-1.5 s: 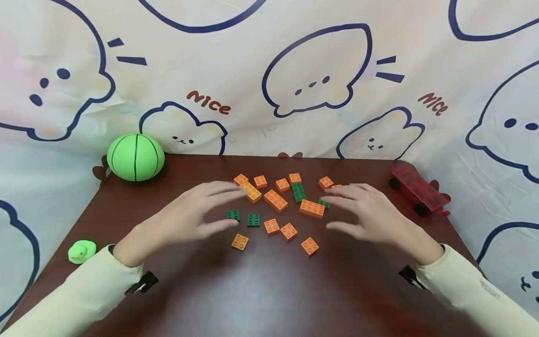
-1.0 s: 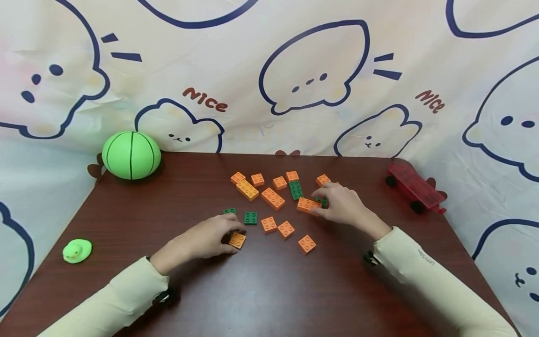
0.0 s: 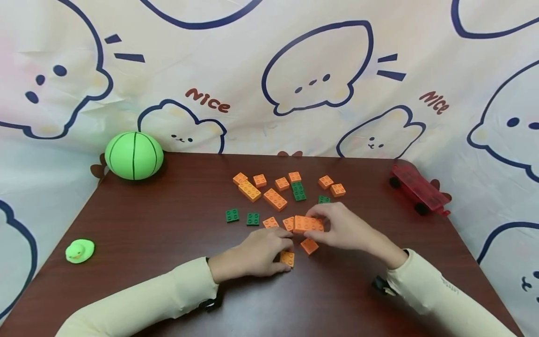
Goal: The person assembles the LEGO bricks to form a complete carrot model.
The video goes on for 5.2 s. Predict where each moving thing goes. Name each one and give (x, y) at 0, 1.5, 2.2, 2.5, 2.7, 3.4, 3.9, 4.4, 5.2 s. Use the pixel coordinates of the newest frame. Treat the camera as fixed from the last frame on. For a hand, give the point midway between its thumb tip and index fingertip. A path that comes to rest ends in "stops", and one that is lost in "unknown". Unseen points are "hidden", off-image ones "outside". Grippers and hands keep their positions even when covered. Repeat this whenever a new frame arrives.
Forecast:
long orange brick: (308, 225) (280, 245) stops
small orange square brick: (309, 245) hidden hidden hidden hidden (310, 245) (316, 215) stops
left hand: (286, 262) (265, 254) (267, 251) (268, 251) (270, 249) (270, 248) (270, 248) (264, 219) (249, 201)
right hand: (300, 229) (272, 248) (271, 249) (270, 249) (270, 249) (299, 249) (306, 219) (274, 248) (271, 248)

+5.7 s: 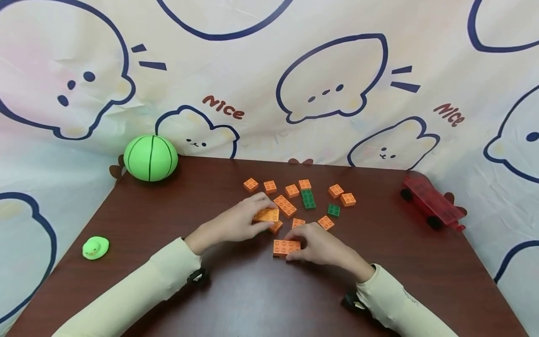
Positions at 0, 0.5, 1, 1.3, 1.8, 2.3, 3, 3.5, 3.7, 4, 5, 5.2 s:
long yellow-orange brick: (266, 215) (270, 242) stops
long orange brick: (286, 206) (286, 206) (286, 206) (286, 206) (286, 206) (286, 206) (282, 204) (284, 202) (293, 204) (305, 230) (298, 245) (299, 245)
left hand: (271, 219) (276, 246) (280, 247) stops
right hand: (279, 252) (279, 252) (280, 253) (280, 254) (280, 253) (281, 253) (276, 207) (276, 204) (282, 206) (292, 238) (287, 250) (287, 249)

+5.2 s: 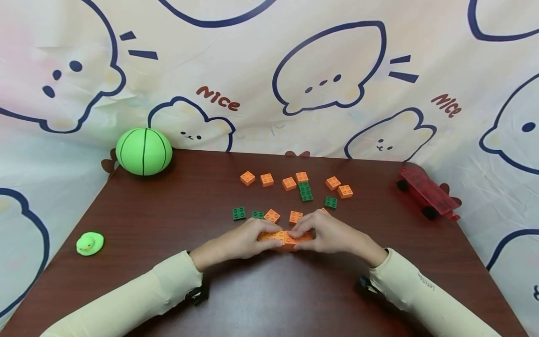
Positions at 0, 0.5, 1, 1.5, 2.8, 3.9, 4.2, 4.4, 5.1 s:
small orange square brick: (271, 216) (271, 216) (271, 216) (271, 216) (259, 227) (265, 234) stops
left hand: (280, 238) (280, 239) (279, 239) (270, 213) (261, 230) (266, 235) stops

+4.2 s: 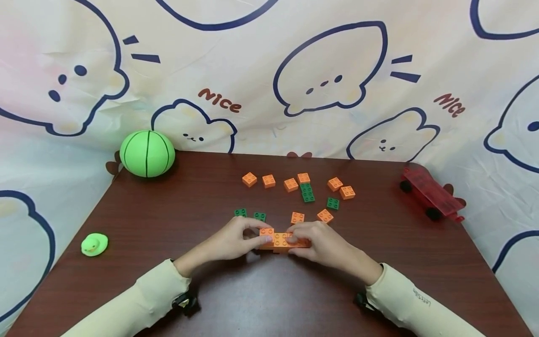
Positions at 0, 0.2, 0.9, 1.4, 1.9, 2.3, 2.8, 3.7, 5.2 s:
small orange square brick: (297, 218) (297, 218) (297, 218) (297, 218) (297, 218) (297, 218) (297, 218) (298, 219) (310, 237)
left hand: (267, 235) (267, 234) (267, 235) (266, 234) (267, 231) (268, 234) (267, 234) (276, 239) (288, 244)
right hand: (283, 250) (283, 249) (282, 249) (283, 249) (282, 249) (283, 248) (282, 249) (294, 219) (305, 247)

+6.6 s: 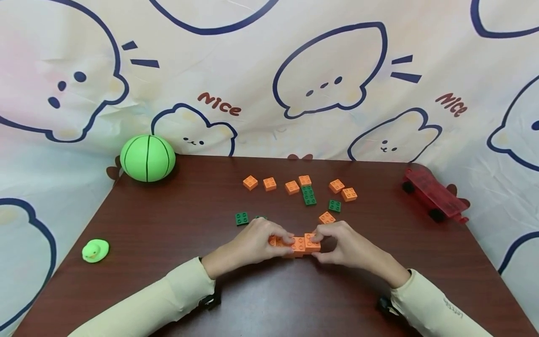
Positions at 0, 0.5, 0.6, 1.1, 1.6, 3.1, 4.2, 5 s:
small orange square brick: (250, 183) (250, 183) (250, 183) (250, 183) (250, 183) (282, 230) (283, 238) (283, 238)
left hand: (290, 248) (290, 247) (289, 247) (290, 247) (290, 247) (285, 231) (284, 242) (284, 239)
right hand: (308, 252) (310, 252) (310, 252) (307, 253) (307, 252) (293, 252) stops

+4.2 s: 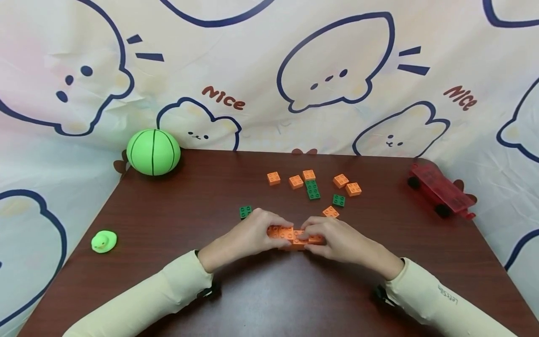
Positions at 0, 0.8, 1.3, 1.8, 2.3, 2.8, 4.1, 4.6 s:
small orange square brick: (331, 213) (331, 213) (331, 213) (331, 213) (331, 213) (331, 213) (302, 230) (298, 233)
right hand: (296, 246) (296, 246) (295, 247) (295, 246) (295, 247) (306, 229) (298, 241) (297, 243)

